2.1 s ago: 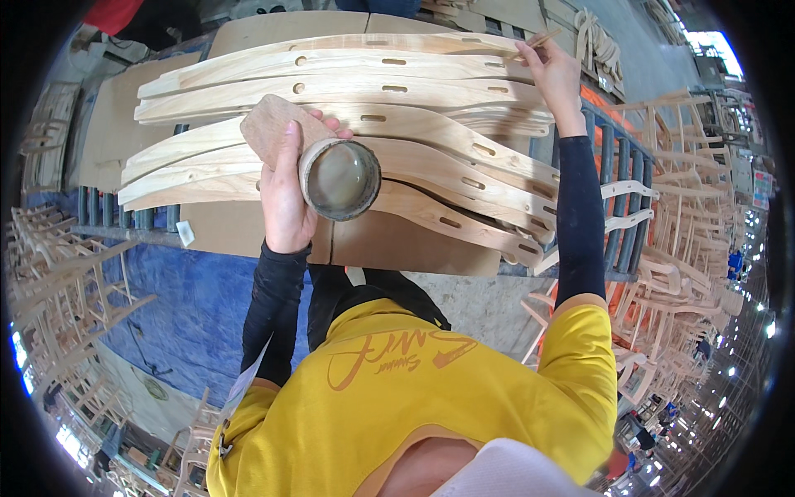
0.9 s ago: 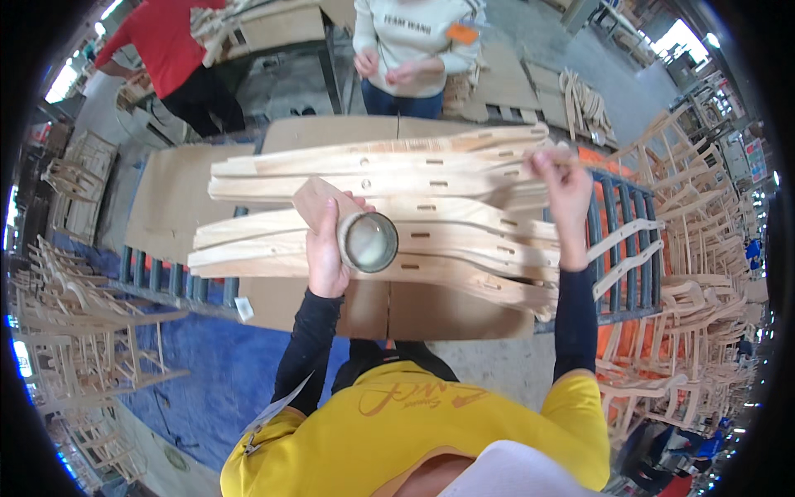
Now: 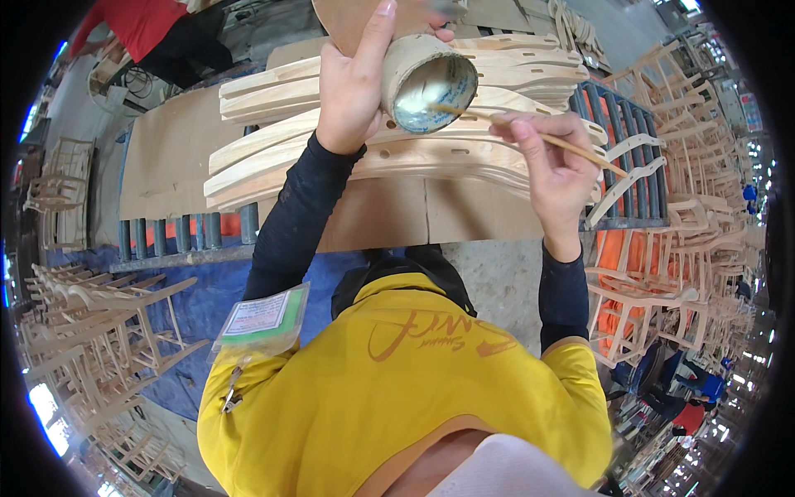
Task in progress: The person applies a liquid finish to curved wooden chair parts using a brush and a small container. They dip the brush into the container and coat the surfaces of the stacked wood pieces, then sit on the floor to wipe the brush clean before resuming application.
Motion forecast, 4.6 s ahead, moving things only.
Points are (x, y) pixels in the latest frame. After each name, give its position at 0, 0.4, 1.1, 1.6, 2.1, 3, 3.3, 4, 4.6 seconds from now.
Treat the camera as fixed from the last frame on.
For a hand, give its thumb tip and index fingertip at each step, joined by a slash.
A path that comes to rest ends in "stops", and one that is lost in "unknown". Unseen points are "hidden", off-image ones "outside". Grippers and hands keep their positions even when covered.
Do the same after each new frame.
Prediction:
small round cup with flat brown tab: (426, 84) (449, 76) (505, 62) (524, 66) (543, 73) (501, 125) (496, 126) stops
thin wooden-handled brush: (528, 133) (529, 131) (565, 131) (576, 93) (592, 81) (609, 61) (607, 59) (597, 61) (595, 63)
left hand: outside/(413, 0) outside outside (495, 22)/(503, 26) (518, 36)/(524, 40) (476, 79)/(485, 85) (470, 82)/(479, 86) (465, 85)/(474, 88) (464, 87)/(474, 90)
right hand: (513, 127)/(517, 124) (527, 130)/(531, 125) (567, 125)/(567, 132) (587, 93)/(577, 92) (603, 79)/(596, 78) (601, 58)/(604, 60) (596, 59)/(599, 62) (590, 62)/(593, 62) (589, 64)/(590, 64)

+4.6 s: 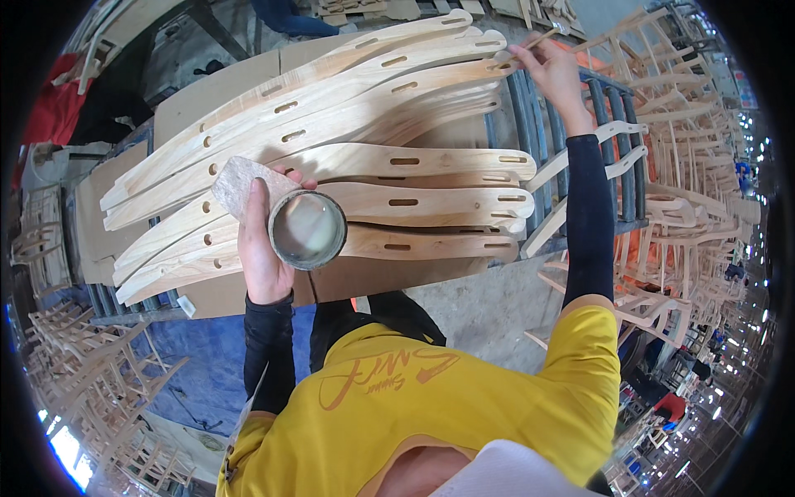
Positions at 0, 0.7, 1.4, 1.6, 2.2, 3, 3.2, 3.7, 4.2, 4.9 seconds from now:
small round cup with flat brown tab: (306, 229) (300, 233) (296, 240) (296, 241) (295, 249) (283, 261) (278, 261) (220, 234) (153, 284) (107, 327)
thin wooden-handled brush: (528, 45) (530, 44) (526, 47) (539, 46) (538, 48) (531, 41) (525, 42) (558, 102) (274, 309) (238, 338)
left hand: (254, 185)/(283, 171) (248, 194)/(274, 177) (243, 202)/(268, 186) (244, 205)/(269, 186) (242, 214)/(267, 196) (229, 230)/(254, 210) (222, 233)/(247, 212) (162, 217)/(184, 188) (64, 256)/(86, 203) unknown
right hand: (515, 49)/(521, 48) (520, 48)/(522, 42) (518, 46)/(524, 45) (529, 45)/(538, 46) (530, 46)/(536, 45) (523, 43)/(532, 43) (519, 39)/(525, 41) (528, 86)/(526, 81) (263, 309)/(273, 302) (232, 337)/(240, 337)

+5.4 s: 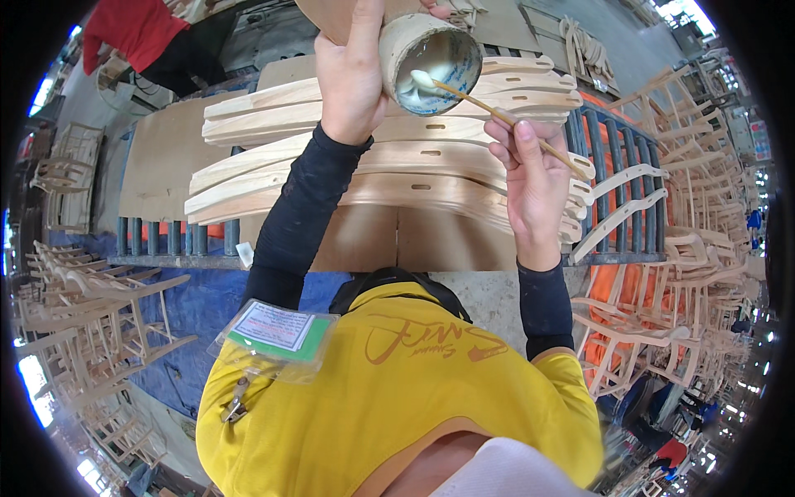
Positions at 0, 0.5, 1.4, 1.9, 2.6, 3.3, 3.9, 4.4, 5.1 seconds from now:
small round cup with flat brown tab: (430, 65) (489, 84) (476, 157) (464, 168) (465, 168) (458, 171) (458, 173) (454, 176) (387, 184)
thin wooden-handled brush: (507, 121) (548, 108) (597, 73) (598, 70) (594, 68) (590, 69) (581, 67) (587, 70) (604, 73)
left hand: outside (453, 38)/(470, 43) (451, 105)/(468, 112) (434, 121)/(451, 126) (435, 120)/(451, 125) (428, 124)/(444, 127) (426, 128)/(444, 129) (420, 130)/(440, 132) (342, 153)/(363, 145)
right hand: (522, 127)/(522, 125) (561, 106)/(550, 105) (589, 70)/(593, 74) (588, 66)/(593, 70) (589, 65)/(595, 70) (578, 68)/(583, 70) (572, 66)/(575, 67) (579, 68)/(582, 71) (598, 68)/(598, 69)

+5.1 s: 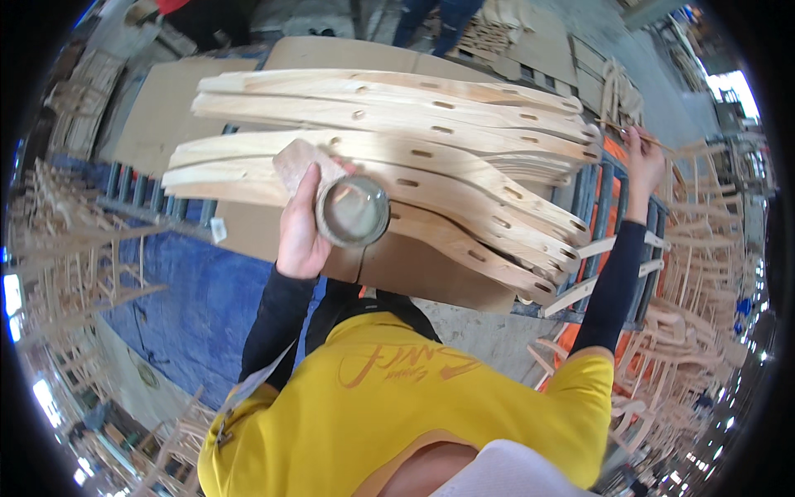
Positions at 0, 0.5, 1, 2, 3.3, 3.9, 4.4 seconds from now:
small round cup with flat brown tab: (350, 209) (287, 201) (259, 229) (344, 416) (332, 455) (352, 447) (342, 476)
thin wooden-handled brush: (634, 135) (344, 220) (291, 299) hidden hidden hidden hidden
pair of curved slotted wooden chair legs: (385, 162) (385, 162) (385, 162) (385, 162) (389, 187) (388, 161) (372, 159)
left hand: (309, 168)/(336, 161) (236, 165)/(268, 148) (222, 181)/(256, 169) (360, 381)/(373, 357) (211, 181)/(214, 137) (252, 172)/(263, 118) (333, 180)/(353, 123)
right hand: (628, 129)/(628, 129) (328, 217)/(327, 206) (296, 307)/(281, 295) (373, 417)/(362, 417) (334, 472)/(342, 458) (346, 468)/(355, 455) (331, 481)/(340, 475)

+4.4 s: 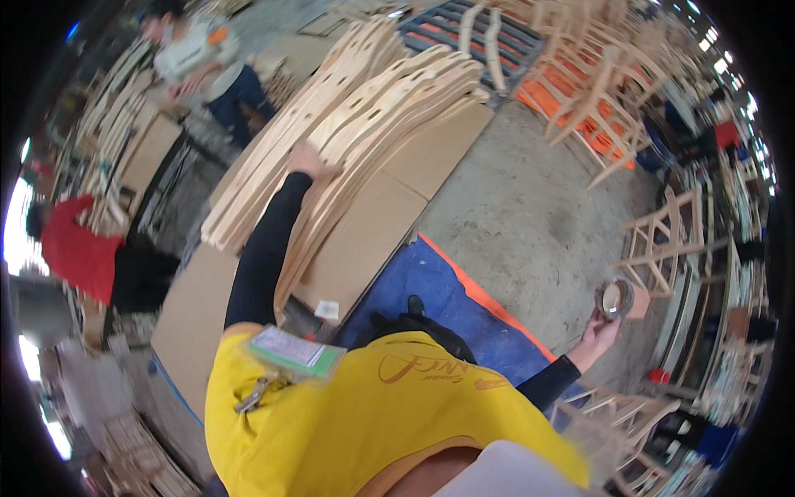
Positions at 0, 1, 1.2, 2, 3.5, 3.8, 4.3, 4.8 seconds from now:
small round cup with flat brown tab: (615, 298) (561, 199) (552, 177) (551, 207) (556, 229) (566, 238) (560, 232) (534, 226)
pair of curved slotted wooden chair legs: (338, 139) (304, 199) (296, 198) (198, 351) (220, 368) stops
pair of curved slotted wooden chair legs: (292, 114) (292, 114) (292, 114) (292, 114) (292, 114) (299, 119) (279, 133) (185, 242)
left hand: (338, 170)/(307, 144) (330, 189)/(297, 165) (326, 193)/(296, 168) (196, 390)/(167, 365) (296, 141)/(277, 103) (341, 114)/(310, 98) (312, 133)/(284, 122) (181, 273)/(166, 244)
right hand: (618, 310)/(614, 302) (568, 196)/(562, 191) (561, 190)/(555, 183) (560, 225)/(556, 213) (560, 231)/(553, 224) (566, 235)/(560, 229) (561, 233)/(555, 227) (545, 234)/(540, 226)

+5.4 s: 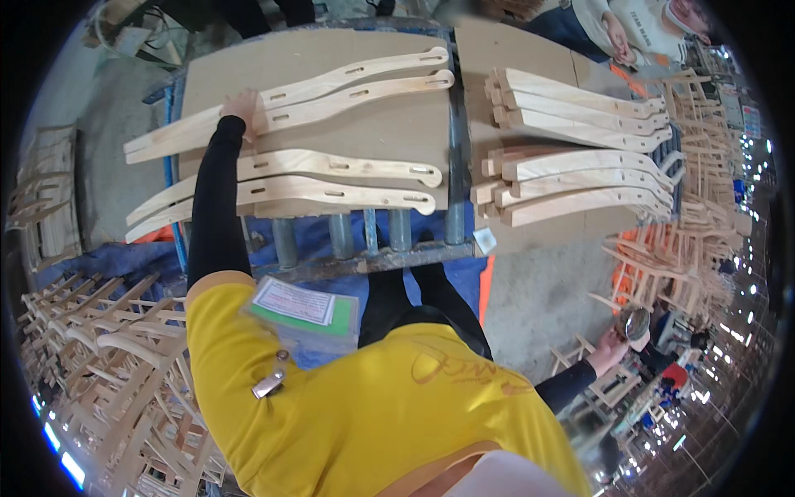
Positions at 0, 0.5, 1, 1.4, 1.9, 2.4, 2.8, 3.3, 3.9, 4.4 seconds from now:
small round cup with flat brown tab: (634, 326) (626, 314) (566, 278) (567, 255) (593, 205) (618, 220) (623, 242) (614, 240) (577, 157) (571, 157)
thin wooden-handled brush: hidden hidden hidden hidden (672, 219) (661, 257) (654, 263) (644, 263) (643, 192) (608, 162)
pair of curved slotted wooden chair legs: (276, 109) (294, 102) (306, 93) stops
left hand: (248, 137)/(253, 88) (302, 121)/(294, 71) (514, 232)/(519, 220) (581, 229)/(569, 228) (588, 195)/(582, 192) (617, 216)/(607, 208) (626, 238)/(617, 222) (617, 234)/(607, 219) (560, 152)/(553, 151) (560, 159)/(551, 159)
right hand: (632, 336)/(630, 327) (624, 321)/(624, 309) (598, 263)/(584, 255) (592, 229)/(578, 242) (690, 238)/(672, 212) (675, 253)/(657, 248) (656, 260)/(648, 250) (645, 262)/(640, 253) (647, 197)/(642, 189) (616, 151)/(607, 162)

